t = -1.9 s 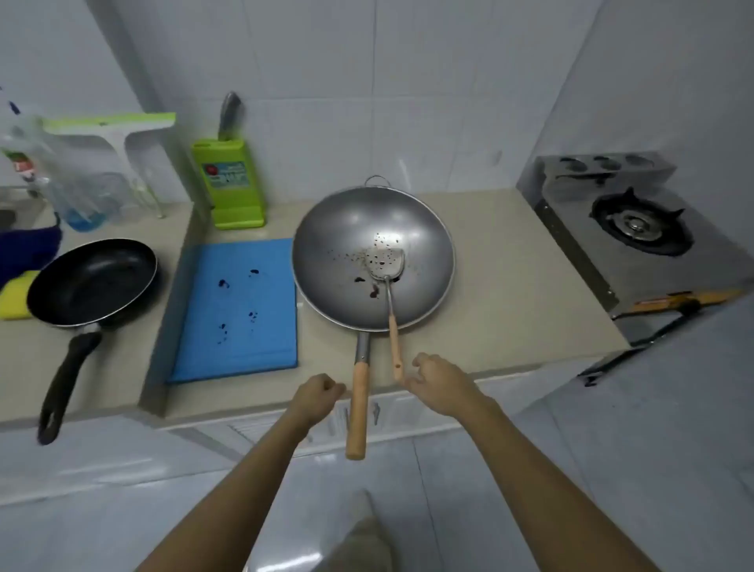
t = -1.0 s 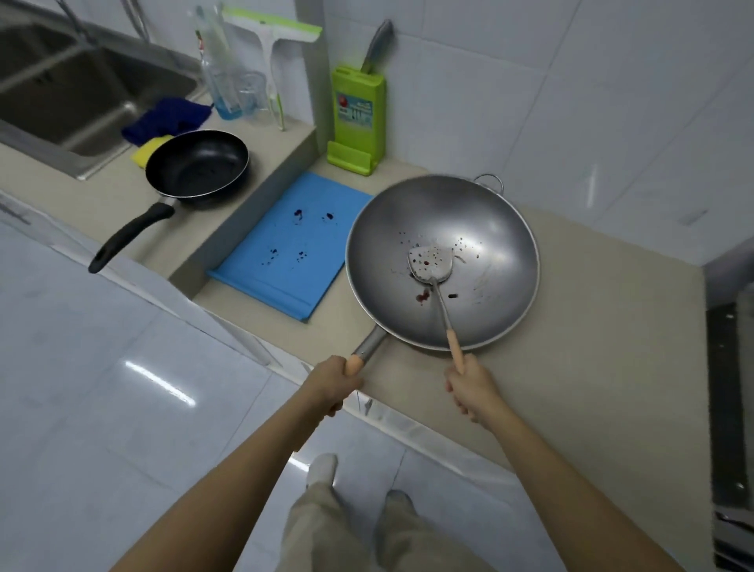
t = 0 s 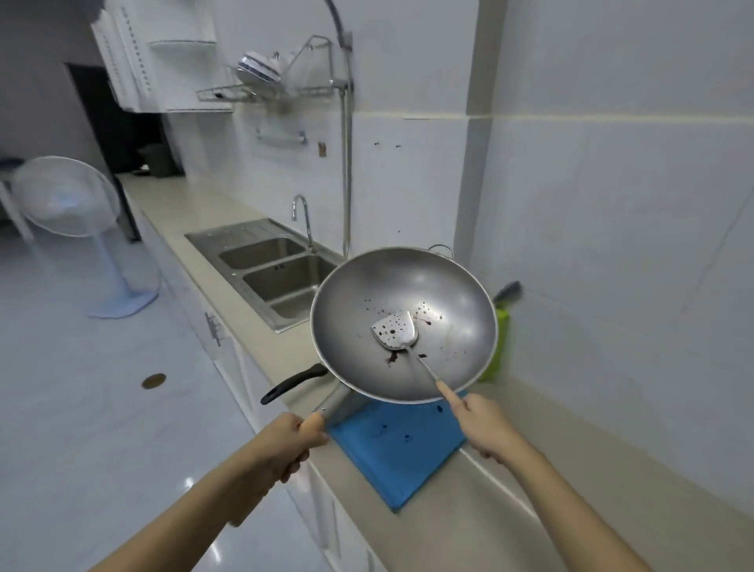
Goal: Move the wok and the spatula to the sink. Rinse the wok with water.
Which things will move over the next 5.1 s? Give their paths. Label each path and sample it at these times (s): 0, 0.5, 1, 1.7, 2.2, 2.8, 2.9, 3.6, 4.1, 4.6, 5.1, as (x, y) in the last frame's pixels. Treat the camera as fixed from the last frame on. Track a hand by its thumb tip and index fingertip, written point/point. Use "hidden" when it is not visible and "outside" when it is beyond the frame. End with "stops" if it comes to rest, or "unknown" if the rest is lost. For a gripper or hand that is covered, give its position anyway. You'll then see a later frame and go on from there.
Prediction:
steel wok with wooden handle: (403, 324) (195, 264) (180, 234) (243, 233) (250, 237) (255, 235) (255, 233) (269, 245) (273, 248) (286, 270) (289, 267)
metal spatula with wooden handle: (424, 366) (239, 301) (226, 273) (275, 266) (295, 284) (303, 304) (305, 307) (296, 322) stops
left hand: (324, 441)/(311, 449) (151, 361)/(138, 369) (149, 304)/(137, 308) (213, 275)/(205, 277) (225, 268)/(212, 272) (227, 265)/(219, 276) (226, 263)/(219, 275) (229, 272)/(219, 273) (229, 274)/(224, 275) (289, 235)/(292, 234) (304, 227)/(302, 227)
right hand: (452, 391)/(445, 405) (251, 315)/(255, 332) (235, 283)/(232, 277) (267, 282)/(265, 287) (272, 298)/(269, 305) (291, 305)/(298, 312) (295, 308)/(301, 314) (297, 292)/(301, 299) (306, 291)/(305, 293) stops

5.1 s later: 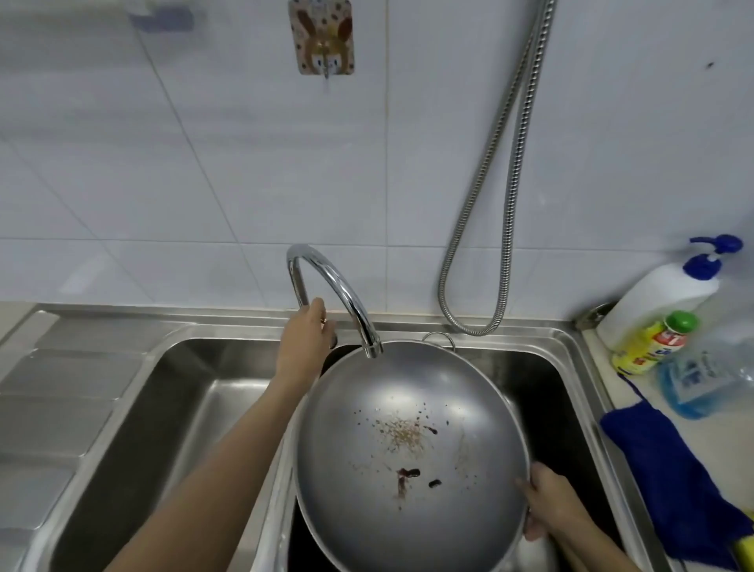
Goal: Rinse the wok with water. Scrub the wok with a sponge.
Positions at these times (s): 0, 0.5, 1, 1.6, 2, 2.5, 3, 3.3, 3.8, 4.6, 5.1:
steel wok with wooden handle: (412, 458) (411, 467) (411, 468) (411, 466) (411, 467) (412, 467) (413, 468) (414, 470) (418, 462) (429, 474) (422, 473)
chrome faucet lever: (324, 324) (319, 345) (319, 350) (320, 349) (321, 349) (321, 352) (318, 345) (329, 334) (326, 327) stops
left hand: (328, 321)/(322, 324) (314, 354)/(309, 352) (312, 373)/(313, 369) (313, 376)/(311, 369) (314, 376)/(311, 370) (327, 377)/(317, 382) (323, 351)/(312, 355) (331, 312)/(321, 317) (317, 539)/(310, 534) outside outside
right hand: (516, 480)/(519, 490) (523, 479)/(524, 488) (523, 483)/(526, 493) (523, 482)/(526, 493) (522, 482)/(525, 492) (522, 483)/(527, 493) (523, 481)/(525, 490) (523, 479)/(528, 492) (527, 482)/(532, 496) (522, 502)/(524, 504) (710, 540)/(732, 518)

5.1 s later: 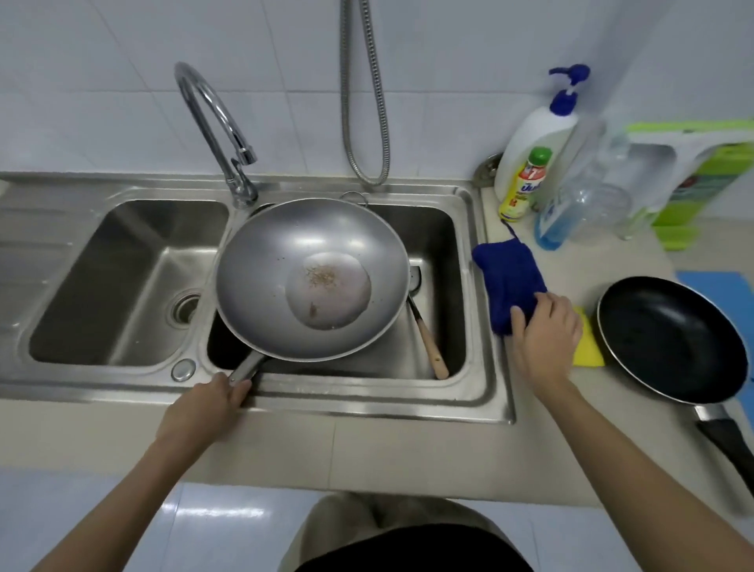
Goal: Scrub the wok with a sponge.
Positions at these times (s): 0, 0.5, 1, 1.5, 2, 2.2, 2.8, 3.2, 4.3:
yellow sponge: (586, 342) (554, 343) (483, 338) (279, 336) (372, 290) (323, 333) (355, 255) (271, 324) (293, 239)
left hand: (245, 380)/(222, 393) (242, 382)/(217, 396) (248, 377)/(224, 389) (248, 368)/(233, 399) (241, 364)/(227, 395) (246, 361)/(226, 373) (246, 378)/(229, 402) (244, 368)/(235, 370) (232, 362)/(229, 369)
right hand: (520, 315)/(542, 301) (537, 363)/(558, 346) (479, 349)/(491, 322) (281, 340)/(268, 324) (376, 306)/(374, 284) (316, 340)/(304, 324) (359, 268)/(354, 253) (267, 332)/(255, 311) (297, 258)/(287, 238)

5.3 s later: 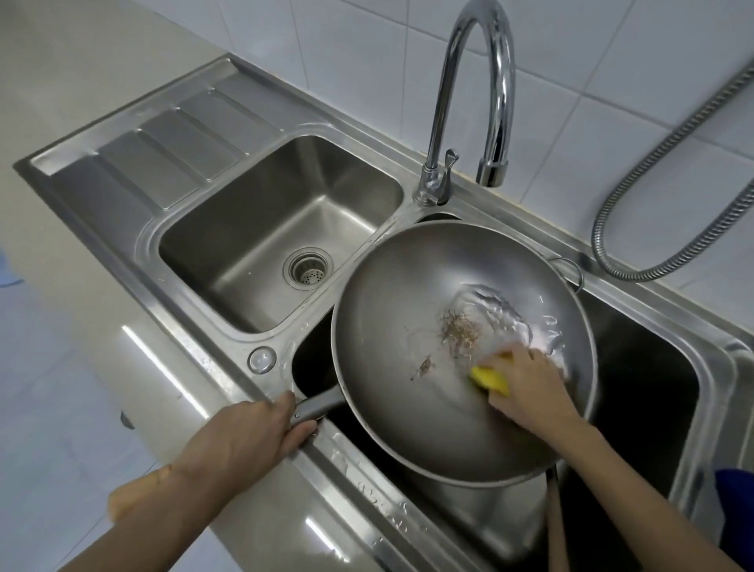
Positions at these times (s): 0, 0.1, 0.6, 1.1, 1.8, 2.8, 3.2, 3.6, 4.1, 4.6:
yellow sponge: (490, 379) (471, 422) (402, 313) (408, 415) (485, 344) (424, 413) (467, 330) (420, 436) (442, 402) (475, 290)
left hand: (301, 432)/(286, 411) (313, 424)/(291, 407) (314, 423)/(289, 413) (306, 423)/(281, 420) (307, 420)/(289, 411) (306, 423)/(283, 419) (315, 426)/(291, 413) (311, 424)/(286, 413) (313, 414)/(280, 422) (319, 415)/(296, 405)
right hand: (491, 396)/(480, 364) (465, 440)/(450, 406) (391, 330)/(398, 302) (403, 429)/(399, 401) (497, 369)/(497, 346) (413, 421)/(408, 397) (466, 350)/(463, 327) (407, 440)/(401, 415) (434, 412)/(425, 387) (479, 308)/(482, 286)

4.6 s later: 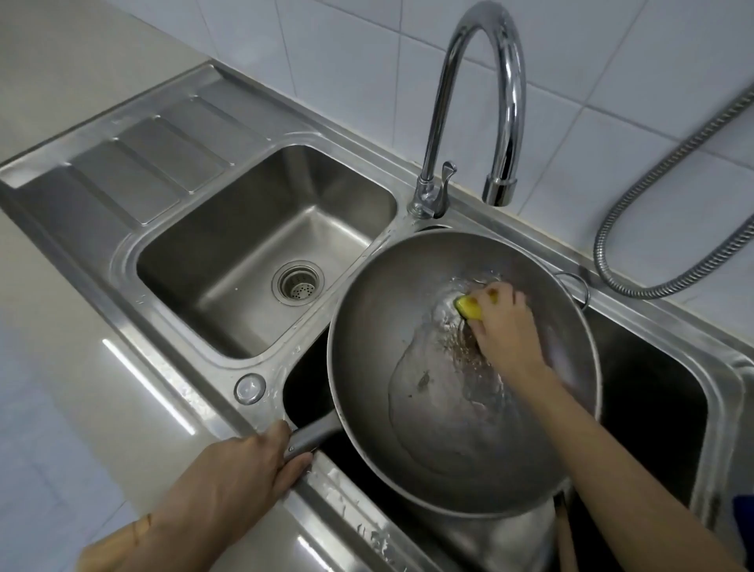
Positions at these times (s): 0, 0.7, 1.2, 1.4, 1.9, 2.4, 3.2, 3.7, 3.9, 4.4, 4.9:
yellow sponge: (474, 305) (469, 437) (391, 382) (401, 448) (519, 353) (385, 384) (439, 305) (423, 440) (484, 392) (391, 380) (507, 345)
left hand: (314, 452)/(288, 440) (316, 453)/(286, 442) (312, 448)/(285, 438) (314, 448)/(285, 439) (313, 449)/(286, 439) (307, 458)/(280, 445) (297, 476)/(280, 448) (300, 463)/(276, 449) (304, 460)/(273, 455) (306, 456)/(282, 444) (312, 450)/(287, 440)
right hand: (478, 324)/(481, 301) (468, 453)/(462, 432) (393, 395)/(391, 369) (397, 464)/(386, 436) (536, 380)/(533, 353) (386, 393)/(386, 370) (439, 318)/(442, 302) (422, 457)/(411, 422) (487, 417)/(482, 383) (386, 395)/(386, 362) (514, 369)/(516, 336)

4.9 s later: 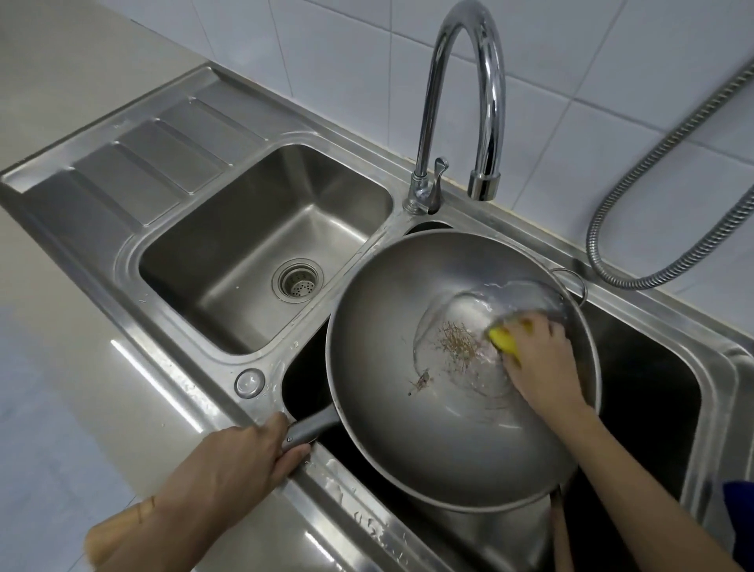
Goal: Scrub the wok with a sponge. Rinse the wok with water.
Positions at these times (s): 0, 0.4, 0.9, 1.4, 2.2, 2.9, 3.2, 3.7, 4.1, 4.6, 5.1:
steel wok with wooden handle: (463, 370) (464, 368) (459, 368) (459, 375) (451, 378) (457, 375) (446, 343) (445, 329) (434, 330) (456, 374) (458, 384)
yellow sponge: (504, 339) (367, 339) (512, 390) (418, 468) outside outside outside outside outside outside hidden
left hand: (309, 441)/(285, 432) (306, 450)/(281, 437) (311, 441)/(283, 430) (308, 443)/(281, 431) (301, 446)/(279, 434) (314, 497)/(286, 496) (314, 512)/(299, 510) (313, 513)/(290, 509) (307, 516)/(286, 488) (297, 504)/(280, 481) (314, 484)/(283, 480)
right hand: (510, 362)/(511, 330) (362, 349)/(364, 316) (514, 412)/(513, 392) (415, 471)/(411, 437) outside (497, 496)/(486, 490) (448, 465)/(445, 464) (418, 441)/(417, 439) (434, 457)/(435, 451) (487, 497)/(495, 491) (552, 411)/(558, 444)

